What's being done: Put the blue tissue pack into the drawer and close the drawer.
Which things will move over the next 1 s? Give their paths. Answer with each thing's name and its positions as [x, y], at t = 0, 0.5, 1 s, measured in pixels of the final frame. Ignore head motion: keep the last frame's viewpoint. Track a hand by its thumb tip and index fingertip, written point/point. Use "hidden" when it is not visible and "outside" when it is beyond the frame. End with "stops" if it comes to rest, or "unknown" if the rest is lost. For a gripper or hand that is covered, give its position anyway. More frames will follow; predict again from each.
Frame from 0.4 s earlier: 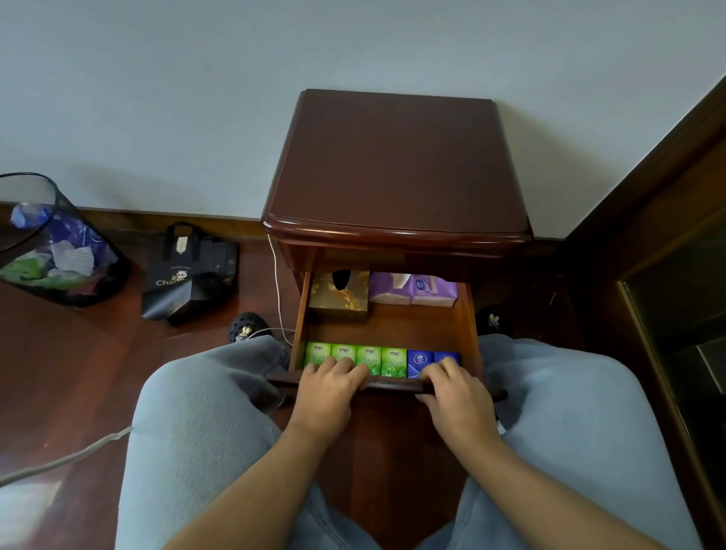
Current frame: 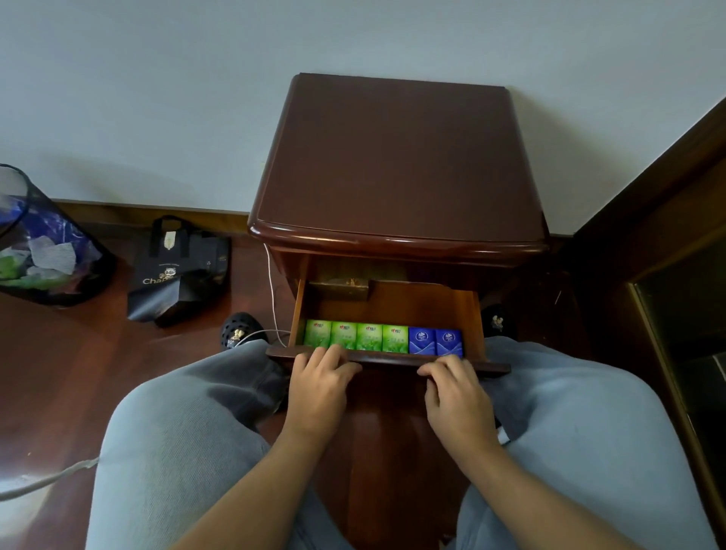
wooden nightstand drawer: [389, 358] [390, 306] [393, 292]
left hand: [343, 386]/[355, 371] [350, 361]/[354, 306] [375, 345]/[365, 292]
right hand: [432, 390]/[425, 376] [422, 377]/[432, 320] [413, 350]/[431, 298]

